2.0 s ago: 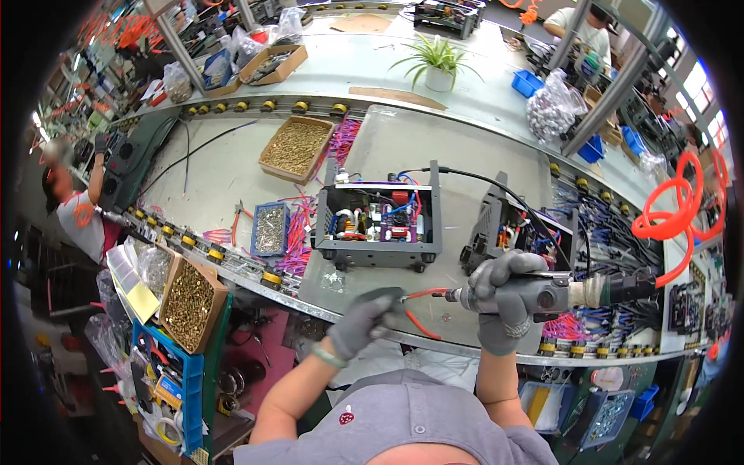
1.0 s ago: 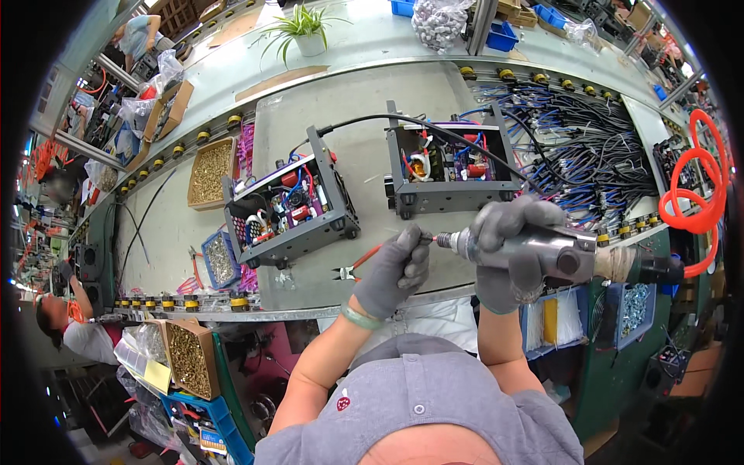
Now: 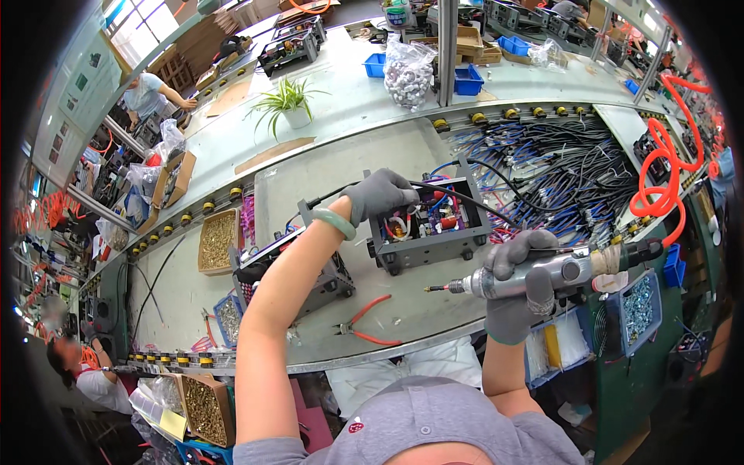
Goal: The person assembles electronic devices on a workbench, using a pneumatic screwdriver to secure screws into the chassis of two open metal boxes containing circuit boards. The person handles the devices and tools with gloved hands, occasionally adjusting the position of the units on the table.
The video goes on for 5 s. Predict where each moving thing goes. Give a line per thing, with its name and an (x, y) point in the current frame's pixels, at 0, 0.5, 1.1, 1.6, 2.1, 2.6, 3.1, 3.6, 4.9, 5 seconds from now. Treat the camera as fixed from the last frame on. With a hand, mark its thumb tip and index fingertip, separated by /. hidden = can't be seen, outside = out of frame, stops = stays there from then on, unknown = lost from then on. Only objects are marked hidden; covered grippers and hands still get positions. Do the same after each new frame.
pneumatic screwdriver: (549, 273) (553, 269) (543, 263) (535, 199) (485, 161) (436, 136) (417, 136) (515, 286) (502, 273) (510, 271)
left hand: (415, 197)/(413, 204) (403, 204)/(400, 197) (398, 219)/(385, 214) (396, 212)/(395, 208) (399, 215)/(398, 209) (404, 208)/(393, 209) (340, 188)/(352, 181) (411, 298)/(422, 291) (377, 279)/(394, 277) (387, 275)/(403, 280)
right hand: (542, 279)/(538, 235) (545, 272)/(538, 232) (541, 261)/(534, 224) (515, 185)/(517, 166) (443, 157)/(457, 144) (402, 155)/(411, 138) (390, 160)/(395, 143) (488, 304)/(486, 250) (501, 265)/(497, 228) (517, 261)/(514, 222)

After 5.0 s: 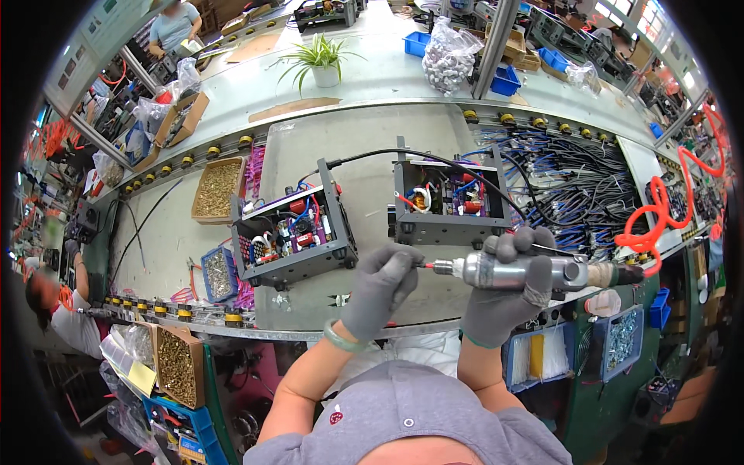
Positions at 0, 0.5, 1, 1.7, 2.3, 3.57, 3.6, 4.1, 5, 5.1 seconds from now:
pneumatic screwdriver: (537, 273) (582, 290) (586, 275) (524, 190) (482, 156) (412, 186) (412, 185) (408, 175) (474, 248) (466, 263)
open metal chassis with circuit board: (294, 232) (294, 232) (294, 232) (294, 232) (294, 232) (305, 225) (304, 222) (241, 193) (314, 170) (318, 173)
open metal chassis with circuit board: (450, 199) (450, 199) (450, 199) (450, 199) (450, 199) (428, 190) (428, 190) (371, 151) (397, 143) (397, 143)
left hand: (406, 252)/(419, 260) (403, 204)/(397, 200) (412, 206)/(407, 210) (422, 215)/(417, 217) (431, 209)/(421, 202) (258, 219)/(256, 196) (256, 216)/(256, 192) (220, 218)/(199, 218) (334, 220)/(292, 216) (332, 228)/(301, 214)
right hand: (548, 264)/(547, 226) (588, 305)/(600, 245) (587, 278)/(592, 232) (477, 191)/(494, 165) (440, 172)/(450, 147) (412, 150)/(408, 154) (412, 150)/(408, 153) (394, 178)/(391, 159) (459, 235)/(455, 218) (459, 246)/(449, 232)

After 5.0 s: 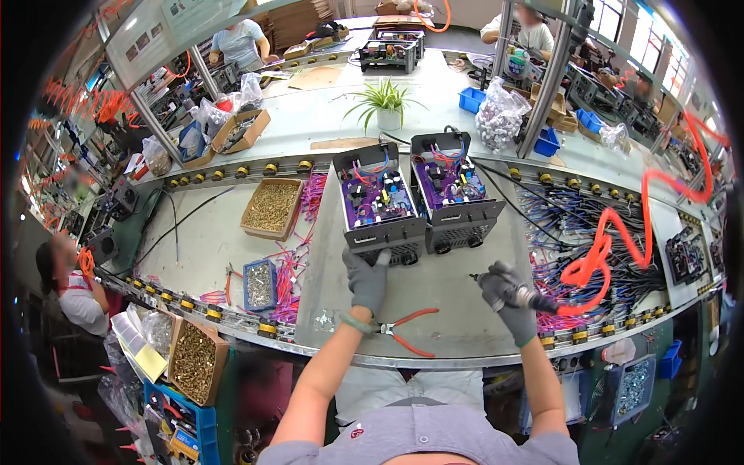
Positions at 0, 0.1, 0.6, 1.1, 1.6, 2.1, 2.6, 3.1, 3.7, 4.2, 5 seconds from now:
pneumatic screwdriver: (511, 293) (503, 306) (473, 340) (476, 325) (473, 327) (467, 339) (421, 366) (419, 371) (415, 368) (399, 363) (405, 363)
left hand: (388, 253)/(348, 243) (385, 261)/(357, 243) (270, 299)/(268, 295) (265, 281)/(262, 279) (345, 289)/(346, 288) (359, 291)/(363, 294) (352, 301)/(359, 308) (360, 304)/(365, 314) (367, 298)/(369, 310) (351, 285)/(362, 299) (356, 284)/(365, 296)
right hand: (500, 280)/(498, 265) (499, 290)/(491, 277) (490, 372)/(477, 317) (480, 320)/(471, 311) (475, 320)/(467, 309) (466, 341)/(460, 324) (423, 384)/(406, 353) (420, 387)/(407, 354) (410, 388)/(412, 342) (394, 371)/(386, 354) (393, 376)/(394, 349)

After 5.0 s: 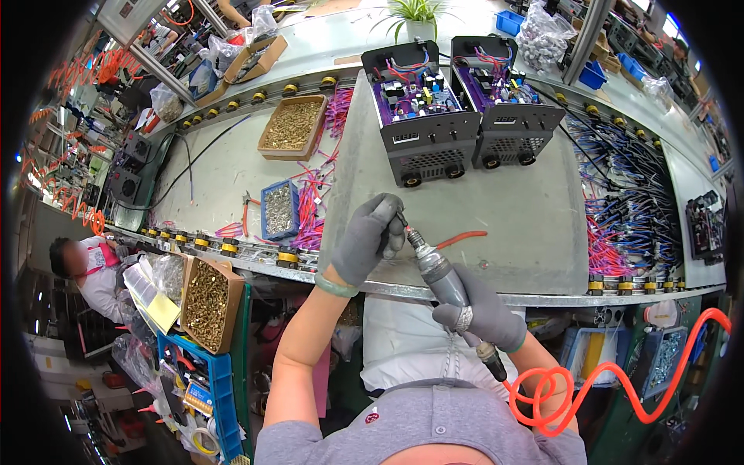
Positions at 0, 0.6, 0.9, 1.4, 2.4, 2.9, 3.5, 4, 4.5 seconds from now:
pneumatic screwdriver: (451, 296) (441, 287) (437, 253) (423, 246) (424, 251) (478, 298) (475, 302) (494, 292) (506, 239)
left hand: (392, 196)/(402, 212) (396, 208)/(399, 230) (371, 165)/(387, 167) (384, 125)/(397, 135) (379, 139)/(387, 145) (399, 206)/(410, 210) (407, 202)/(417, 217) (440, 199)/(439, 216) (467, 147)/(448, 124)
right hand: (437, 313)/(437, 278) (435, 288)/(426, 277) (429, 243)/(422, 237) (413, 231)/(411, 229) (414, 225)/(399, 224) (472, 306)/(456, 284) (469, 310)/(451, 288) (486, 306)/(468, 278) (497, 231)/(489, 219)

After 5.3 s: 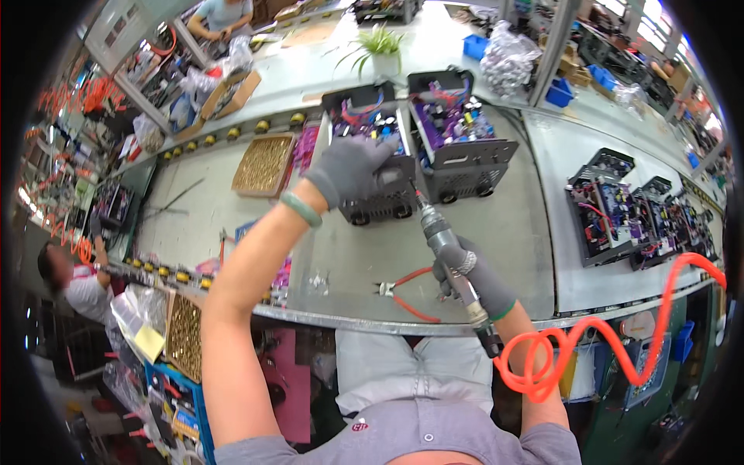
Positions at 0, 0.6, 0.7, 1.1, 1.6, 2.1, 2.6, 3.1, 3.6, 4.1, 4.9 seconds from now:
pneumatic screwdriver: (453, 264) (453, 338) (453, 342) (440, 341) (468, 338) (484, 318) (481, 262) (479, 258) (476, 255) (471, 255) (501, 319)
left hand: (395, 174)/(391, 145) (367, 227)/(365, 211) (366, 257)/(366, 251) (376, 263)/(371, 259) (420, 247)/(428, 252) (446, 235)/(451, 246) (431, 175)/(435, 165) (435, 184)/(431, 162) (435, 189)/(428, 162) (440, 193)/(426, 162) (447, 218)/(450, 230)
right hand: (444, 250)/(436, 250) (444, 343)/(439, 331) (443, 350)/(439, 335) (427, 346)/(425, 334) (460, 345)/(452, 328) (491, 310)/(463, 304) (473, 235)/(460, 240) (473, 233)/(457, 238) (474, 230)/(453, 235) (470, 230)/(454, 238) (496, 317)/(482, 307)

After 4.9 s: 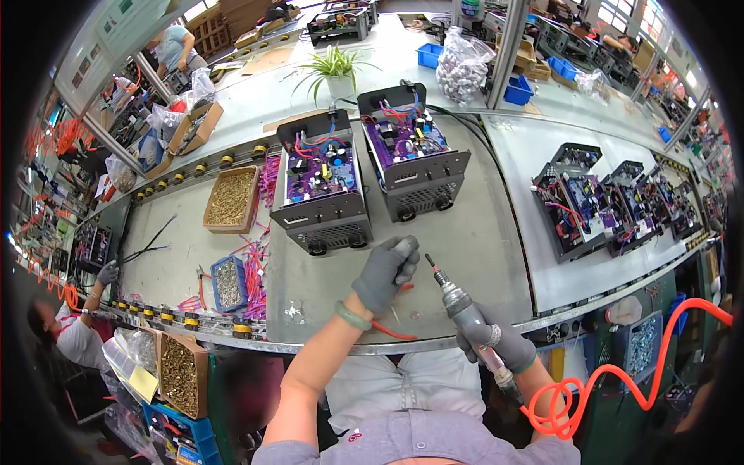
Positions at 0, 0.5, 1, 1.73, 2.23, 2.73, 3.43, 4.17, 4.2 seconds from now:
pneumatic screwdriver: (474, 330) (479, 322) (508, 269) (497, 246) (590, 316) (626, 348) (631, 345) (639, 341) (639, 341)
gray conveyor work pallet: (393, 224) (393, 224) (393, 224) (393, 224) (393, 224) (393, 224) (393, 224) (382, 229) (371, 229)
left hand: (410, 237)/(414, 248) (433, 240)/(433, 255) (469, 158)/(458, 146) (478, 159)/(459, 159) (323, 142)/(325, 142) (317, 185)/(314, 180) (303, 182)/(294, 186) (311, 339)/(298, 320) (310, 340)/(297, 320)
right hand: (468, 329)/(456, 320) (458, 341)/(467, 305) (491, 264)/(484, 257) (483, 232)/(473, 236) (632, 349)/(633, 333) (643, 348)/(642, 339) (515, 285)/(527, 262) (475, 222)/(495, 222) (468, 223)/(487, 223)

